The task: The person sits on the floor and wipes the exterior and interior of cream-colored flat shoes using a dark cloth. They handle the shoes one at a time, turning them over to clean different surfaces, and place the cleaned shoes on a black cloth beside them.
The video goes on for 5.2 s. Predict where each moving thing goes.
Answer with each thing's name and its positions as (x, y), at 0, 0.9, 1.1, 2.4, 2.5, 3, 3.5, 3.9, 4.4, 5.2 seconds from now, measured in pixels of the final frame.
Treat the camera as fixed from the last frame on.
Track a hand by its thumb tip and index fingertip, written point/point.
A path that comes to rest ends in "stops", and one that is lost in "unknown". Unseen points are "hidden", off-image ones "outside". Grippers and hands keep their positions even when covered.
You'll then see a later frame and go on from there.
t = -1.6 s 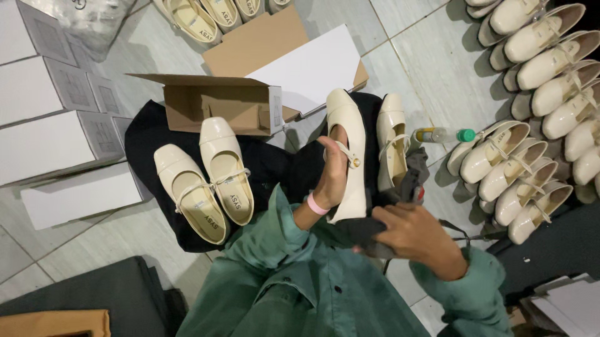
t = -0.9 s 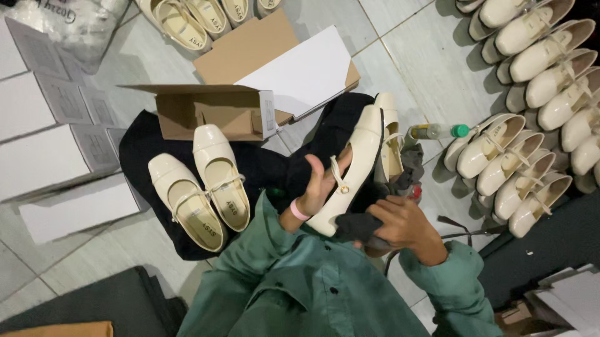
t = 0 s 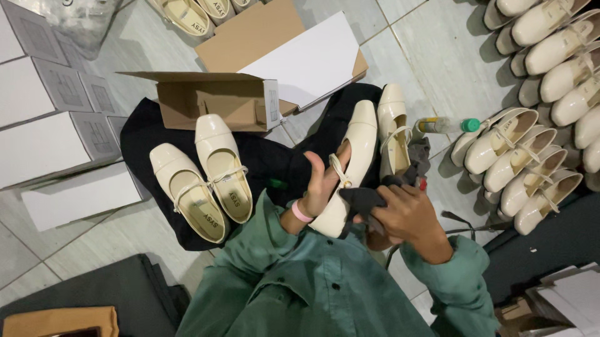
cream Mary Jane flat shoe: (349, 168) (352, 169) (344, 154) (355, 180) (352, 182) (355, 191) (369, 185) (364, 164) (366, 164) (354, 154)
dark wiping cloth: (364, 203) (388, 174) (377, 174) (404, 159) (392, 170) (387, 184) (392, 193) (391, 159) (369, 186) (382, 161)
left hand: (311, 157)/(352, 144) (336, 182)/(360, 157) (360, 201)/(355, 167) (373, 216)/(365, 178) (366, 215)/(361, 189) (370, 223)/(363, 205) (354, 212)/(359, 171) (362, 204)/(350, 157) (366, 221)/(353, 158) (363, 182)/(370, 123)
right hand: (359, 225)/(379, 218) (375, 190)/(390, 178) (369, 190)/(388, 186) (391, 168)/(401, 176) (380, 178)/(393, 185) (377, 190)/(387, 193) (379, 188)/(381, 178) (380, 164)/(390, 169) (366, 200)/(380, 196) (365, 163)/(373, 150)

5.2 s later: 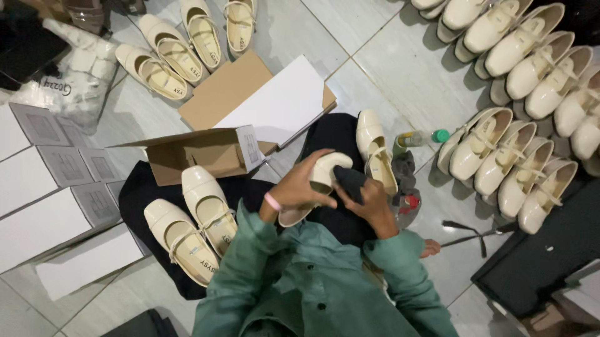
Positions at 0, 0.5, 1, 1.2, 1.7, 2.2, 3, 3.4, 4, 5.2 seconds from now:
cream Mary Jane flat shoe: (321, 180) (323, 198) (324, 200) (325, 200) (312, 178) (318, 174) (319, 177) (316, 174) (319, 175) (312, 178)
dark wiping cloth: (351, 182) (345, 206) (369, 184) (354, 166) (356, 181) (331, 204) (330, 221) (332, 221) (337, 203) (343, 236)
left hand: (333, 205)/(331, 148) (316, 207)/(323, 176) (329, 203)/(323, 166) (315, 184)/(317, 157) (304, 157)/(295, 139) (306, 150)/(305, 134) (304, 149)/(307, 135) (301, 147)/(305, 133) (308, 149)/(312, 135) (281, 181)/(314, 169)
right hand: (335, 185)/(340, 172) (330, 207)/(340, 199) (348, 186)/(382, 185) (340, 171)/(348, 170) (343, 191)/(345, 182) (329, 219)/(339, 212) (333, 231)/(345, 225) (331, 228)/(345, 221) (348, 216)/(345, 211) (334, 229)/(339, 220)

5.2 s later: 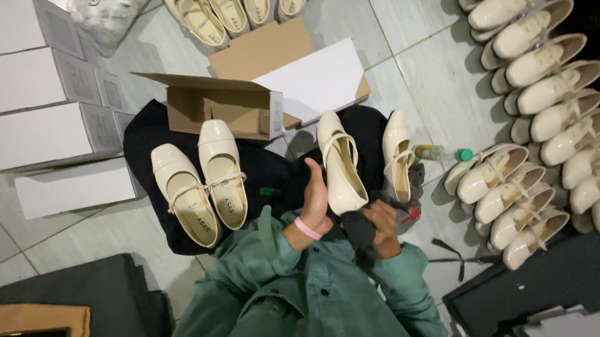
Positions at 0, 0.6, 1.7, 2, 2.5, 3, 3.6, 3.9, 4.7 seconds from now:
cream Mary Jane flat shoe: (340, 164) (334, 144) (352, 155) (350, 158) (346, 165) (345, 180) (337, 198) (332, 211) (329, 209)
dark wiping cloth: (359, 227) (341, 236) (469, 166) (466, 165) (434, 188) (434, 192) (471, 169) (378, 233) (370, 220)
small plastic bottle with green cap: (442, 154) (442, 154) (453, 148) (449, 151) (456, 166) (492, 180) (454, 154) (457, 162) (457, 162)
left hand: (310, 160)/(343, 156) (294, 157)/(335, 143) (311, 157)/(343, 151) (309, 161)/(341, 152) (302, 164)/(349, 163) (304, 170)/(346, 175) (305, 180)/(337, 180) (311, 189)/(332, 194) (313, 198)/(327, 197)
right hand: (350, 219)/(359, 211) (347, 246)/(354, 244) (455, 152)/(482, 150) (447, 148)/(468, 150) (491, 166)/(482, 173) (498, 186)/(499, 181) (462, 164)/(471, 166) (373, 241)/(381, 233) (365, 227)/(378, 225)

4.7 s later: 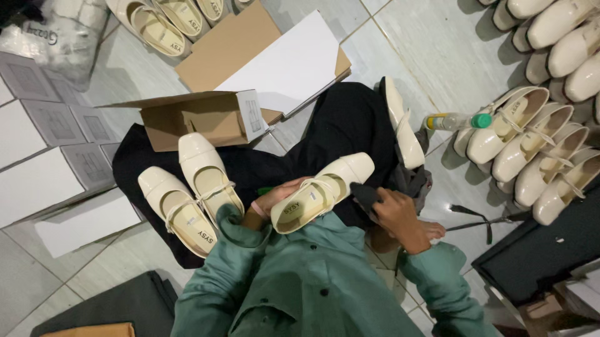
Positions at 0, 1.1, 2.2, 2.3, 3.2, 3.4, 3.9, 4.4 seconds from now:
cream Mary Jane flat shoe: (322, 193) (325, 194) (322, 161) (322, 162) (317, 156) (321, 161) (319, 159) (317, 158)
dark wiping cloth: (366, 198) (364, 205) (327, 193) (315, 190) (308, 179) (317, 192) (313, 184) (308, 183)
left hand: (303, 185)/(319, 181) (307, 184)/(322, 176) (294, 159)/(315, 155) (296, 160)/(314, 158) (297, 166)/(310, 165) stops
right hand: (362, 206)/(374, 201) (367, 215)/(372, 209) (322, 210)/(326, 204) (310, 202)/(321, 201) (307, 198)/(315, 189) (311, 200)/(315, 188) (315, 202)/(316, 190) (313, 198)/(316, 186)

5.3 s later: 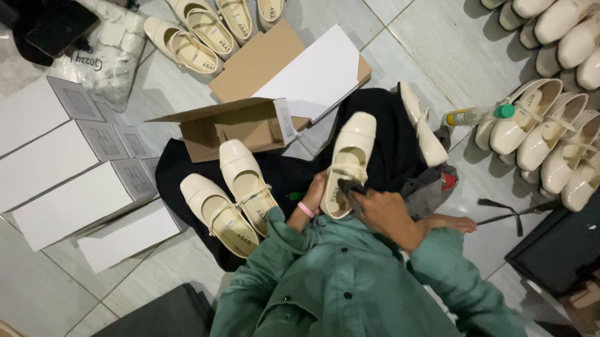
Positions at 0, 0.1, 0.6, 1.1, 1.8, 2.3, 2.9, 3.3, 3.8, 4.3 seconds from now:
cream Mary Jane flat shoe: (349, 164) (346, 162) (346, 163) (351, 161) (368, 157) (367, 159) (359, 159) (356, 157) (359, 158) (363, 157)
dark wiping cloth: (351, 190) (343, 183) (348, 188) (395, 184) (513, 135) (501, 125) (468, 154) (466, 151) (503, 100) (379, 181)
small plastic bottle with green cap: (478, 115) (478, 115) (478, 115) (478, 115) (478, 115) (481, 115) (524, 125) (530, 121) (477, 92) (467, 96)
left hand: (330, 171)/(341, 169) (331, 169)/(341, 170) (330, 168)/(339, 169) (331, 166)/(344, 164) (343, 167)/(359, 162) (341, 168)/(360, 163) (343, 174)/(348, 154) (337, 167)/(346, 153) (314, 156)/(343, 151) (320, 162)/(347, 150)
right hand: (353, 205)/(347, 189) (348, 200)/(347, 188) (353, 205)/(347, 187) (392, 199)/(409, 203) (499, 125)/(540, 130) (484, 108)/(493, 111) (534, 135)/(520, 117) (532, 131)/(519, 114) (485, 84)/(490, 88) (371, 191)/(379, 187)

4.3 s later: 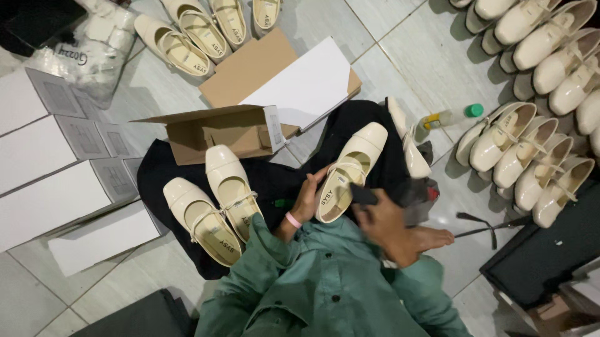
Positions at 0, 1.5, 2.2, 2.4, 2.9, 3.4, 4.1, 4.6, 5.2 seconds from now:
dark wiping cloth: (366, 196) (341, 194) (343, 192) (351, 203) (343, 195) (346, 197) (341, 189) (351, 203) (350, 203)
left hand: (308, 174)/(335, 164) (309, 175)/(333, 179) (315, 175)/(331, 185) (310, 172)/(331, 180) (308, 170)/(334, 177) (307, 172)/(335, 179) (313, 171)/(339, 180) (314, 173)/(340, 183) (306, 173)/(336, 175)
right hand: (357, 206)/(364, 202) (339, 206)/(346, 199) (340, 211)/(349, 205) (345, 215)/(351, 209) (338, 206)/(346, 202) (339, 205)/(347, 201) (338, 202)/(346, 198) (340, 208)/(348, 200) (340, 209)/(348, 202)

